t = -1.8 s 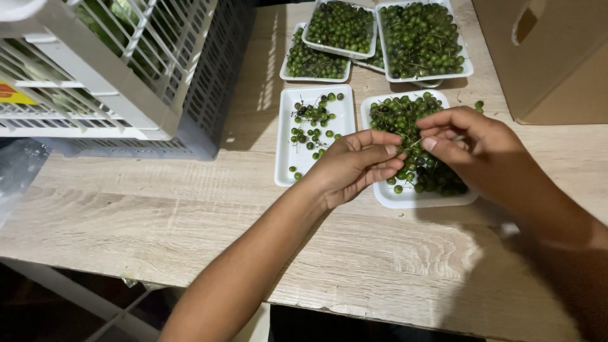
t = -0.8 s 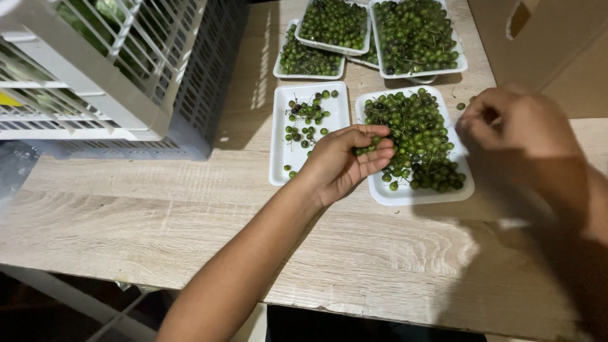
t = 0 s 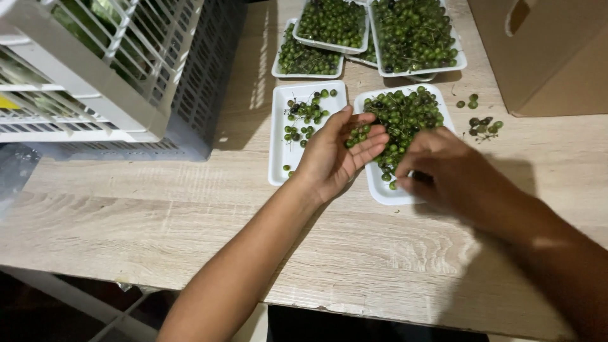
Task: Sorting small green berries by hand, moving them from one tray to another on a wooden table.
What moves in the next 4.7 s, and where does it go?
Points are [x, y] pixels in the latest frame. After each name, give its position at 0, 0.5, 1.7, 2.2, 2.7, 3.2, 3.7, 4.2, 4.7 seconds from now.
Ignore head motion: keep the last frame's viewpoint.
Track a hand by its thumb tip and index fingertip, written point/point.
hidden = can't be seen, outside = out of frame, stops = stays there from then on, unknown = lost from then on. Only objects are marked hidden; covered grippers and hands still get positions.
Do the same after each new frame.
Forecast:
handful of green berries: [358, 135] [359, 135] [377, 153] [369, 147] [289, 98] [313, 112] stops
left hand: [350, 108]/[374, 118] [353, 110]/[378, 120] [383, 125]/[402, 140] [366, 114]/[390, 129] [277, 78]/[298, 81] [290, 77]/[311, 84] [340, 99]/[351, 102] [394, 158]/[400, 140] [389, 150]/[400, 134]
right hand: [407, 190]/[401, 182] [396, 195]/[398, 184] [404, 164]/[402, 154] [410, 152]/[399, 133] [407, 164]/[391, 155] [396, 187]/[387, 175] [402, 169]/[395, 153] [405, 163]/[402, 147] [418, 153]/[416, 145]

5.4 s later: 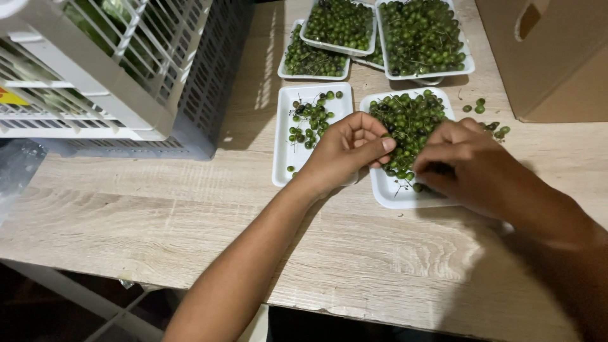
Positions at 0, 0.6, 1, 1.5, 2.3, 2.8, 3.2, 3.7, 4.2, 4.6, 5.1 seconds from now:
handful of green and dark berries: hidden hidden [391, 143] [388, 152] [382, 167] [363, 142] [364, 144] [373, 152] [386, 158] [374, 152] [373, 153]
left hand: [392, 144]/[386, 137] [389, 145]/[395, 138] [388, 148]/[396, 140] [392, 162]/[406, 149] [398, 143]/[414, 155] [362, 112]/[388, 122] [366, 114]/[390, 124] [380, 128]/[400, 135] [383, 125]/[410, 141] [372, 121]/[397, 133] [374, 122]/[398, 135]
right hand: [423, 181]/[417, 176] [424, 198]/[425, 191] [424, 202]/[419, 194] [421, 163]/[415, 158] [416, 156]/[413, 153] [427, 183]/[425, 176] [425, 176]/[421, 170] [432, 160]/[427, 144] [415, 156]/[406, 142] [433, 177]/[428, 168] [429, 176]/[425, 175]

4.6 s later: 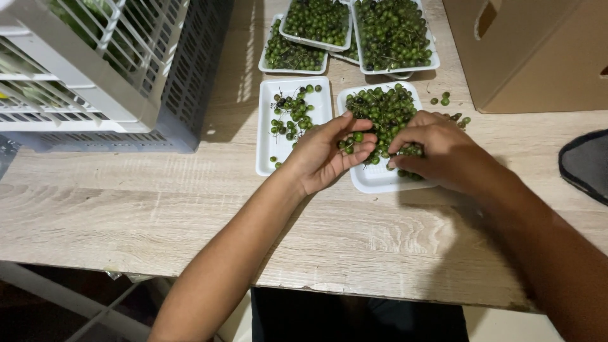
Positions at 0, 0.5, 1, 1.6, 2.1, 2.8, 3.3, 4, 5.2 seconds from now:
handful of green and dark berries: [350, 143] [349, 144] [360, 155] [343, 142] [345, 143] [347, 145] [348, 146] [345, 141] [345, 138]
left hand: [347, 114]/[371, 125] [349, 115]/[371, 127] [365, 133]/[383, 142] [351, 126]/[363, 119] [355, 125]/[359, 123] [355, 125]/[369, 129] [356, 129]/[366, 128] [354, 122]/[362, 124] [353, 122]/[361, 124]
right hand: [402, 165]/[398, 157] [399, 164]/[395, 163] [386, 147]/[380, 150] [385, 158]/[376, 150] [384, 169]/[383, 159] [396, 147]/[389, 140] [393, 143]/[381, 127] [387, 152]/[380, 151] [417, 141]/[405, 137]

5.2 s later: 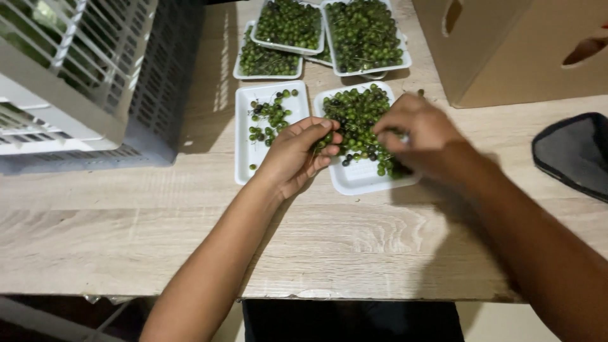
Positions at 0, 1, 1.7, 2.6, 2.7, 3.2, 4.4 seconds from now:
right hand: [393, 141]/[382, 137] [370, 158]/[365, 150] [395, 119]/[388, 108] [379, 144]/[368, 132] [357, 169]/[351, 160] [359, 169]/[356, 161] [366, 164]/[356, 159]

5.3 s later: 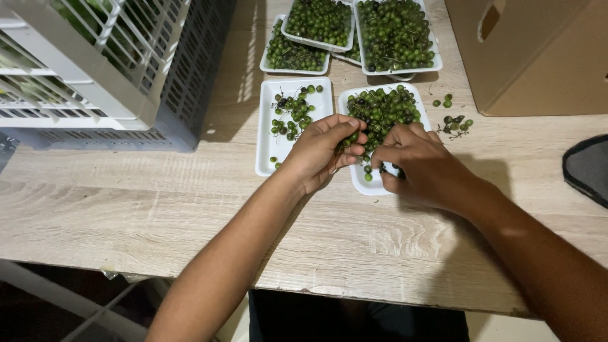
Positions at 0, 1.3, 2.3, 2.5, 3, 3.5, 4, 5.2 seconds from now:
handful of green and dark berries: [348, 141] [350, 142] [365, 151] [363, 151] [348, 139] [348, 140] [359, 149] [347, 137]
left hand: [355, 123]/[365, 127] [357, 123]/[366, 127] [366, 123]/[383, 142] [367, 124]/[383, 137] [354, 117]/[368, 126] [354, 118]/[369, 127] [362, 129]/[379, 136] [350, 118]/[362, 120]
right hand: [385, 178]/[378, 169] [394, 163]/[391, 163] [390, 150]/[378, 139] [391, 145]/[381, 137] [396, 179]/[386, 170] [388, 180]/[386, 180] [392, 151]/[389, 141] [375, 178]/[372, 173]

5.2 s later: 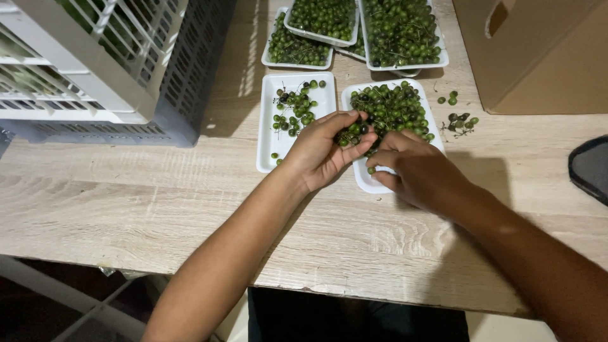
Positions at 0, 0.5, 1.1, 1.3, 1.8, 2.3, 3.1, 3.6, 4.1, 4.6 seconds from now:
handful of green and dark berries: [351, 134] [350, 133] [359, 144] [363, 145] [356, 139] [350, 134] [366, 147] [359, 139] stops
left hand: [354, 114]/[366, 117] [352, 114]/[365, 114] [362, 126]/[377, 128] [365, 127]/[378, 130] [366, 121]/[372, 116] [359, 117]/[365, 112] [375, 131]/[386, 133] [365, 122]/[375, 121] [361, 119]/[372, 123] [359, 120]/[370, 123]
right hand: [378, 176]/[375, 171] [387, 163]/[371, 157] [388, 151]/[391, 134] [387, 150]/[382, 132] [399, 139]/[395, 131] [390, 162]/[383, 161] [392, 145]/[395, 139] [413, 151]/[407, 150] [413, 169]/[407, 159] [410, 168]/[407, 162]

